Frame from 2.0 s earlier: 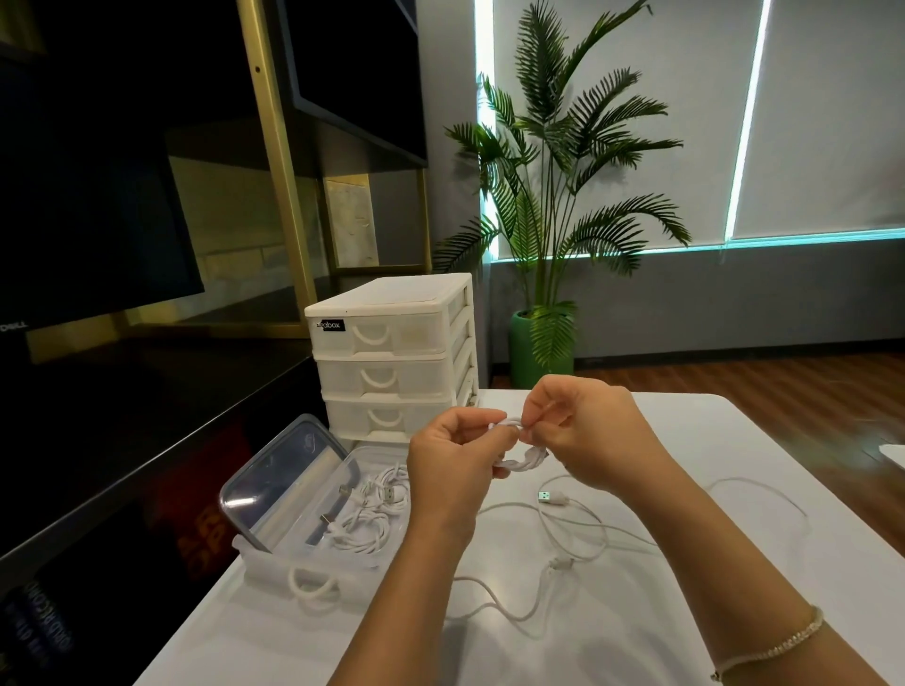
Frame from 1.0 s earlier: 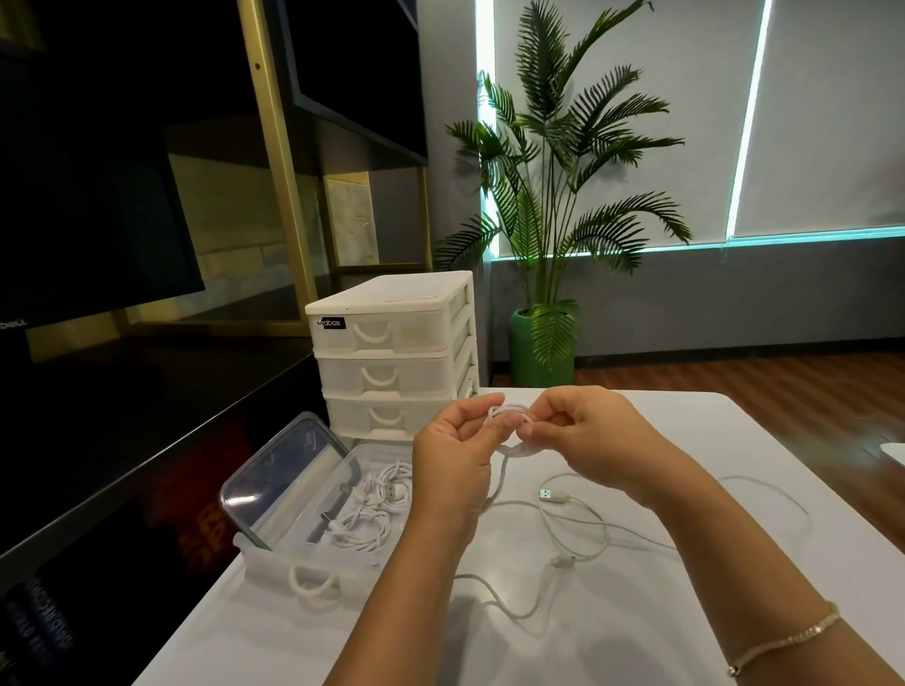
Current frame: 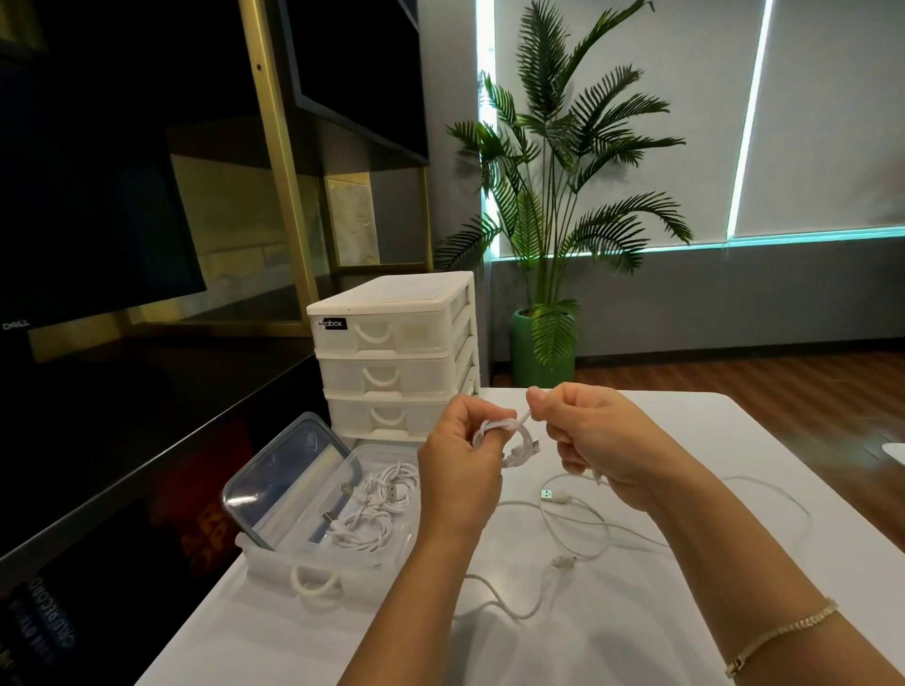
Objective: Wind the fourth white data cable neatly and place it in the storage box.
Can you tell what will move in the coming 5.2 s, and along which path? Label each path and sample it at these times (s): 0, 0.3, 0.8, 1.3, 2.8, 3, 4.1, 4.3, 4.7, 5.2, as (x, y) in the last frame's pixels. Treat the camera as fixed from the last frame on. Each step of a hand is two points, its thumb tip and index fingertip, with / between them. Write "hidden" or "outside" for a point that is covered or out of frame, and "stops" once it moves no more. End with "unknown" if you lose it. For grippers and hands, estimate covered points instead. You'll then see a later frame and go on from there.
white USB data cable: (509, 438) (519, 448) (509, 436) (480, 425) (519, 426) (521, 429) (513, 436) (507, 439) (518, 457) (523, 454)
left hand: (510, 412)/(511, 411) (530, 420)/(518, 406) (514, 404)/(524, 395) (479, 398)/(483, 395) (519, 419)/(510, 401) (525, 424)/(521, 407) (510, 419)/(517, 410) (500, 421)/(505, 414) (532, 435)/(523, 422) (530, 436)/(544, 417)
right hand: (521, 384)/(529, 426) (529, 383)/(526, 415) (527, 389)/(530, 397) (478, 431)/(527, 378) (511, 420)/(519, 428) (516, 422)/(530, 441) (523, 439)/(531, 450) (521, 435)/(529, 445) (532, 419)/(526, 416) (544, 425)/(518, 433)

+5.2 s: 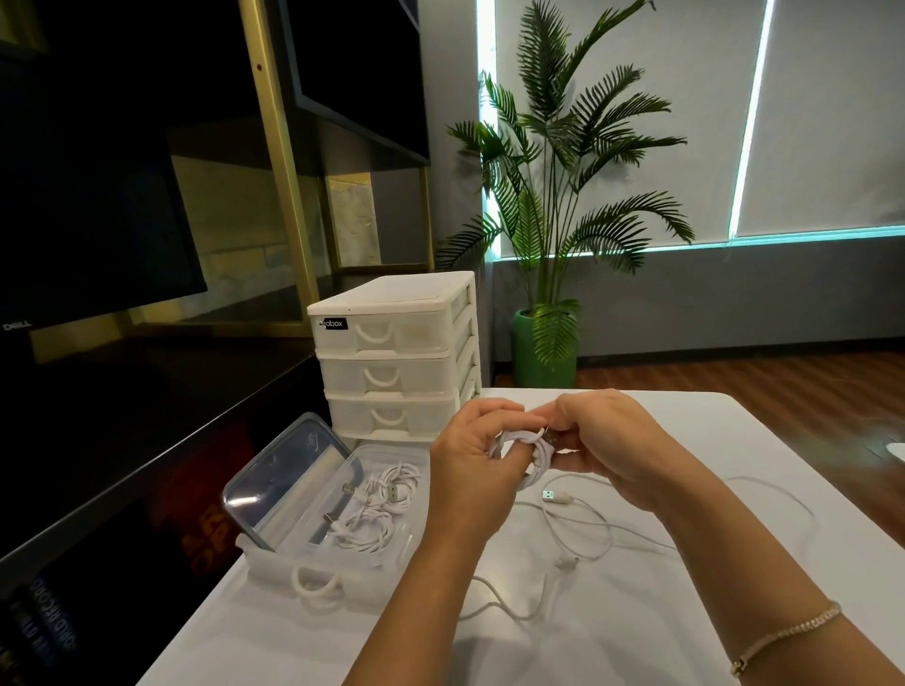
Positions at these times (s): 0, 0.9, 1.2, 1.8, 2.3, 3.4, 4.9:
white USB data cable: (525, 454) (526, 446) (525, 443) (520, 423) (518, 419) (514, 430) (519, 431)
left hand: (531, 436)/(545, 417) (534, 436)/(523, 426) (530, 431)/(527, 423) (523, 418)/(513, 410) (516, 409)/(511, 401) (507, 409)/(495, 396) (500, 405)/(510, 394)
right hand: (545, 425)/(520, 433) (524, 433)/(525, 382) (526, 436)/(529, 391) (513, 446)/(519, 432) (521, 440)/(515, 438) (519, 432)/(517, 450) (530, 420)/(509, 437)

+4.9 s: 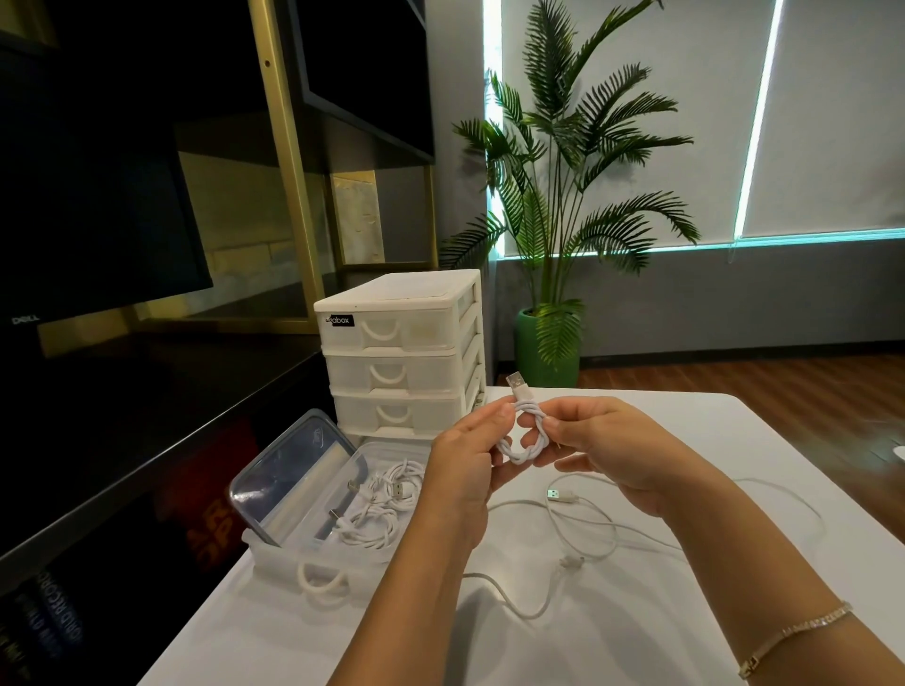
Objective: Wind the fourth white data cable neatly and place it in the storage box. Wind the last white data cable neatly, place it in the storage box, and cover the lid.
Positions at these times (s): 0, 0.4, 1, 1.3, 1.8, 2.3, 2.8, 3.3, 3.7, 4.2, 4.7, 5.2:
white USB data cable: (525, 430) (524, 431) (517, 429) (490, 430) (367, 494) (376, 517) stops
white USB data cable: (594, 523) (594, 523) (594, 523) (594, 523) (594, 523) (594, 523) (594, 523) (594, 523) (594, 523) (600, 492) (609, 481) (602, 500)
left hand: (507, 403)/(517, 393) (508, 399)/(520, 391) (503, 400)/(508, 390) (473, 391)/(476, 382) (337, 396)/(344, 384) (353, 403)/(355, 393) (466, 403)/(477, 394) (550, 461)/(562, 454) (545, 461)/(557, 454) (567, 484)/(554, 472) (537, 525)/(558, 490) (508, 445)/(519, 428)
right hand: (537, 419)/(516, 436) (531, 414)/(517, 438) (514, 423)/(511, 419) (476, 437)/(480, 426) (346, 508)/(353, 491) (360, 512)/(360, 511) (506, 460)/(507, 463) (619, 488)/(613, 482) (598, 510)/(608, 491) (616, 455)/(607, 459) (642, 446)/(632, 449) (616, 488)/(607, 480)

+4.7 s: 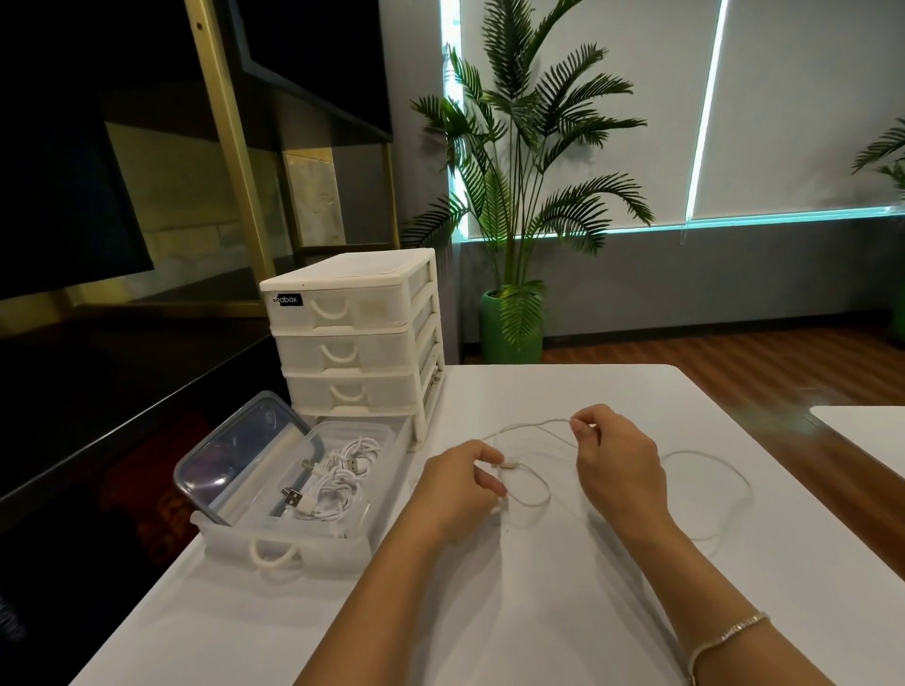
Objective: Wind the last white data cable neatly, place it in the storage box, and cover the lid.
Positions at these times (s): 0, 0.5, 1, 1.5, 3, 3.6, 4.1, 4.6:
white USB data cable: (552, 446) (545, 463) (521, 459) (543, 451) (546, 440) (520, 456) (493, 455) (477, 450)
left hand: (486, 490)/(507, 457) (458, 416)/(468, 400) (465, 412)/(473, 401) (464, 418)/(474, 406) (530, 425)/(538, 437) (467, 395)/(483, 418) (428, 392)/(448, 380) (419, 383)/(445, 369)
right hand: (583, 412)/(575, 416) (561, 453)/(554, 446) (525, 464)/(522, 473) (562, 407)/(553, 415) (563, 392)/(541, 398) (517, 405)/(507, 437) (493, 433)/(477, 415) (481, 439)/(468, 414)

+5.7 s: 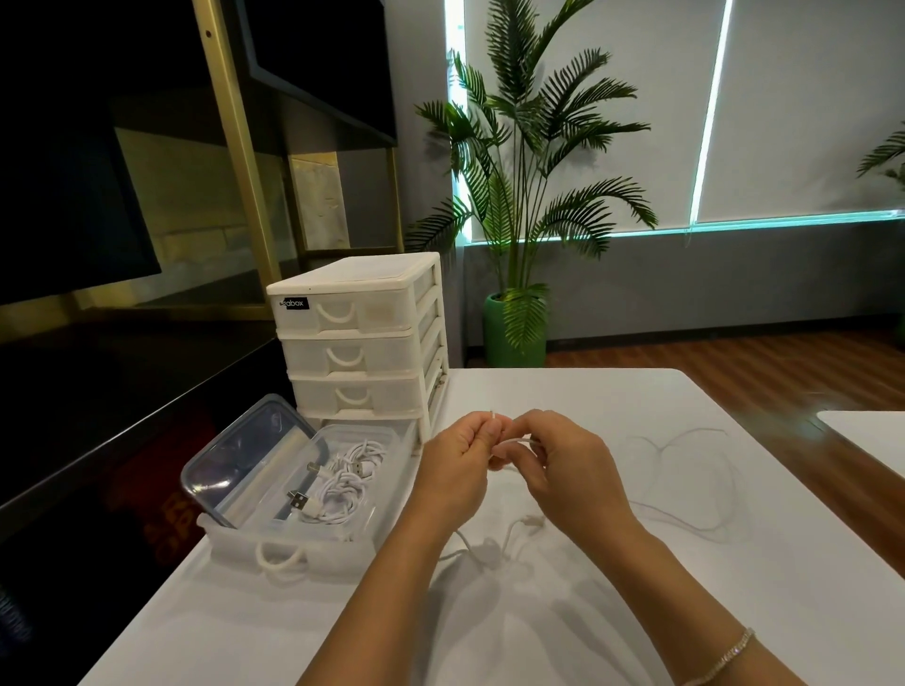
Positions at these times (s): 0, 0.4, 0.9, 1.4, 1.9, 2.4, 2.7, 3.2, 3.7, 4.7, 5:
white USB data cable: (502, 460) (518, 459) (516, 450) (524, 450) (524, 450) (520, 453) (496, 432) (481, 429) (483, 440) (503, 453) (504, 457)
left hand: (495, 411)/(513, 420) (499, 434)/(523, 466) (486, 403)/(507, 420) (503, 420)/(538, 400) (529, 450)/(559, 430) (521, 435)/(559, 430) (483, 406)/(511, 398) (467, 401)/(484, 387) (475, 404)/(478, 385) (499, 439)/(527, 467) (507, 431)/(522, 469)
right hand: (498, 436)/(500, 429) (521, 421)/(521, 421) (520, 413)/(505, 407) (536, 405)/(517, 400) (548, 399)/(537, 402) (551, 401)/(540, 401) (522, 414)/(516, 417) (500, 434)/(490, 432) (489, 450)/(485, 444) (520, 433)/(519, 432) (521, 427)/(521, 423)

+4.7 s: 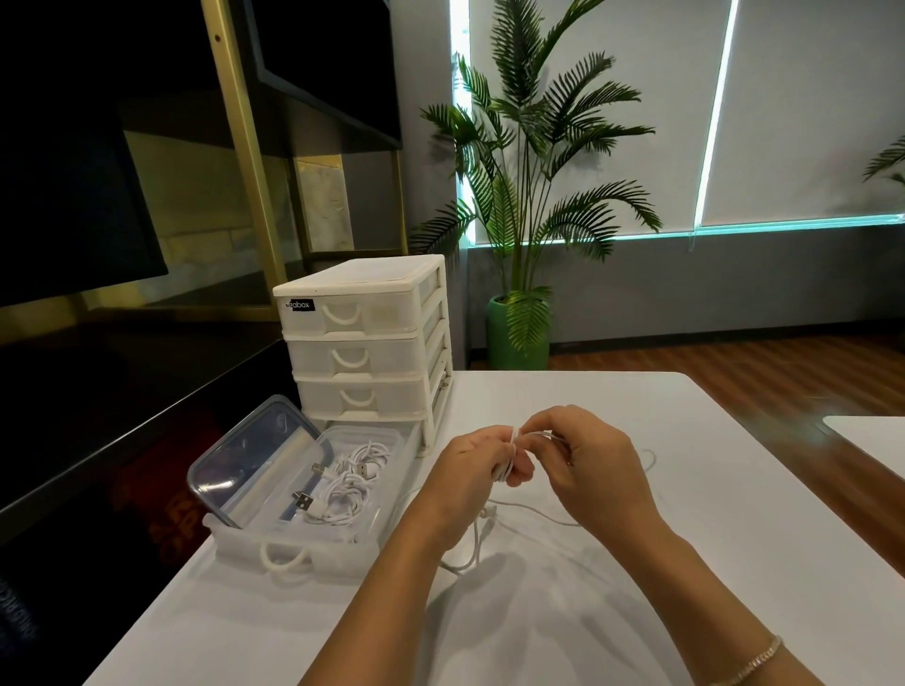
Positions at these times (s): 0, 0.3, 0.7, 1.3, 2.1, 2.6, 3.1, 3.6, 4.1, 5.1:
white USB data cable: (508, 455) (509, 459) (502, 466) (509, 454) (514, 456) (512, 458) (508, 444) (478, 419) (489, 428) (515, 457)
left hand: (503, 441)/(532, 470) (511, 433)/(526, 472) (512, 436)/(528, 460) (504, 423)/(532, 441) (509, 424)/(539, 444) (508, 425)/(532, 451) (498, 409)/(526, 427) (448, 392)/(481, 376) (482, 399)/(491, 394) (512, 452)/(525, 444)
right hand: (525, 436)/(523, 435) (525, 429)/(526, 426) (527, 422)/(520, 426) (527, 417)/(510, 418) (527, 423)/(522, 441) (526, 429)/(527, 440) (523, 422)/(523, 427) (508, 427)/(497, 415) (514, 483)/(513, 464) (526, 475)/(526, 460)

